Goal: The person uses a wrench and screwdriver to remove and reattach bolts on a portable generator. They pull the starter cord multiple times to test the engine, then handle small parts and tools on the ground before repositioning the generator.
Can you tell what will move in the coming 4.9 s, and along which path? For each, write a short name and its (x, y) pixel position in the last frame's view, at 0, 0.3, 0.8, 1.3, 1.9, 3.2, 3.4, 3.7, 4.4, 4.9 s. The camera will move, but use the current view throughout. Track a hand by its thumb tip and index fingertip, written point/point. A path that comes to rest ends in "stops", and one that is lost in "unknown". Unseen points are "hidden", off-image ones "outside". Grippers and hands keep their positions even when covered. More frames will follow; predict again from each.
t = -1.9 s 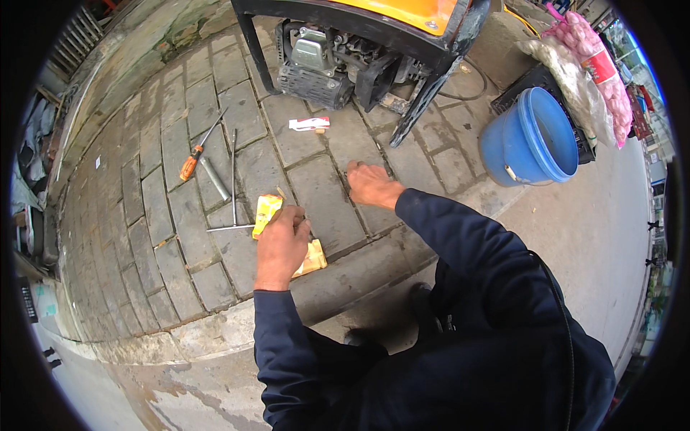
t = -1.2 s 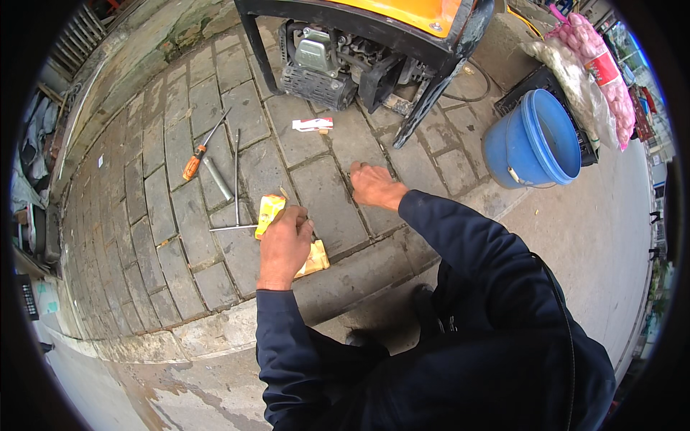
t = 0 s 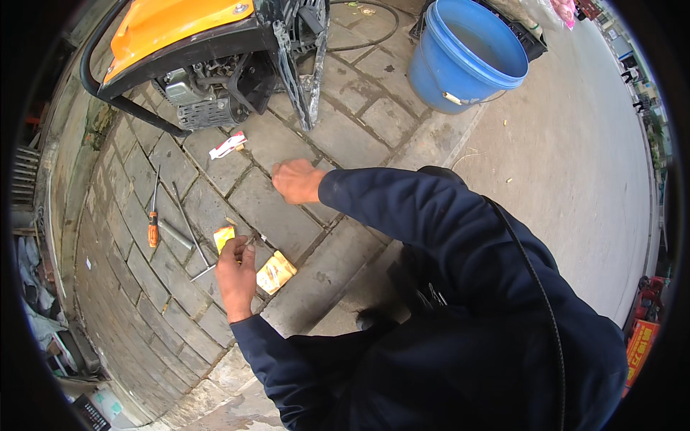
small yellow and red carton: (224, 238) (224, 237) (221, 241) (216, 245) (211, 250) (224, 250) (224, 245) (230, 239) (237, 231) (237, 231)
left hand: (250, 247)/(244, 239) (250, 248)/(244, 239) (251, 246)/(245, 238) (252, 245)/(245, 238) (252, 245)/(246, 238) (234, 253)/(220, 254) (245, 247)/(226, 250) (249, 242)/(237, 247) (247, 236)/(242, 238) (225, 228)/(222, 226)
right hand: (291, 190)/(287, 183) (290, 192)/(286, 184) (293, 189)/(290, 180) (295, 187)/(290, 172) (297, 186)/(292, 170) (302, 178)/(298, 158) (302, 180)/(299, 158) (302, 177)/(302, 161) (291, 191)/(299, 174) (258, 197)/(271, 179)

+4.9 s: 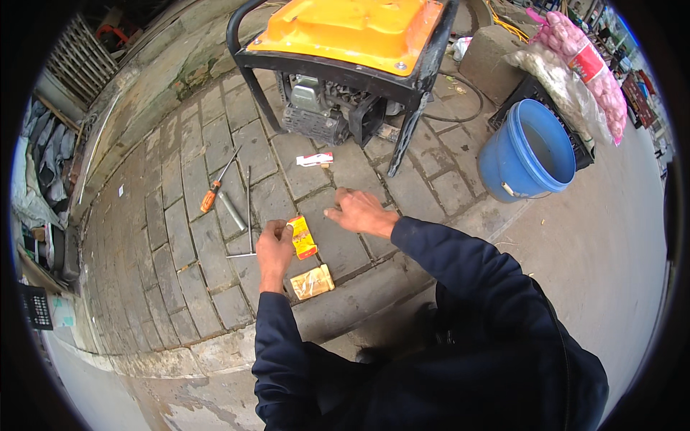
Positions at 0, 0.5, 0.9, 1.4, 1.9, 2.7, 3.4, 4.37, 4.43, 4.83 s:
left hand: (288, 225)/(283, 223) (267, 211)/(279, 202) (316, 200)/(328, 206) (315, 202)/(320, 219) (337, 194)/(348, 204) (371, 194)/(385, 204) (371, 197)/(386, 204) (355, 197)/(368, 201) (350, 200)/(363, 203) (349, 269)/(358, 270)
right hand: (329, 213)/(343, 203) (276, 220)/(273, 230) (312, 214)/(310, 225) (321, 221)/(327, 223) (340, 233)/(342, 220) (363, 228)/(367, 211) (377, 231)/(373, 213) (367, 227)/(362, 213) (361, 230)/(357, 216) (414, 266)/(419, 258)

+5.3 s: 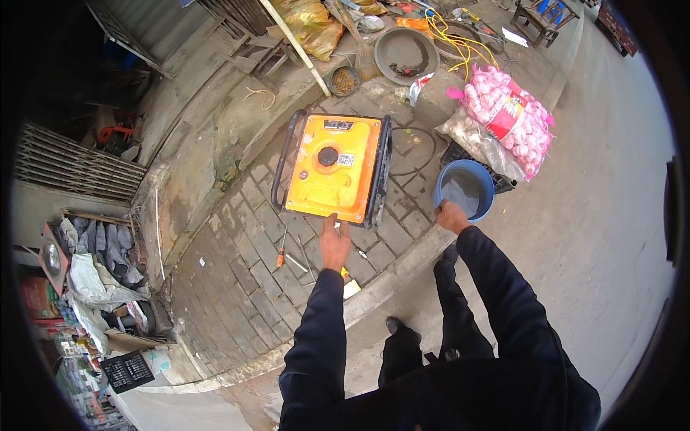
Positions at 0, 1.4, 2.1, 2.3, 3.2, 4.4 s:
right hand: (437, 209)/(441, 208) (372, 131)/(368, 134) (375, 135)/(370, 137) (377, 135)/(372, 137) (384, 132)/(380, 134) (436, 166)/(434, 168)

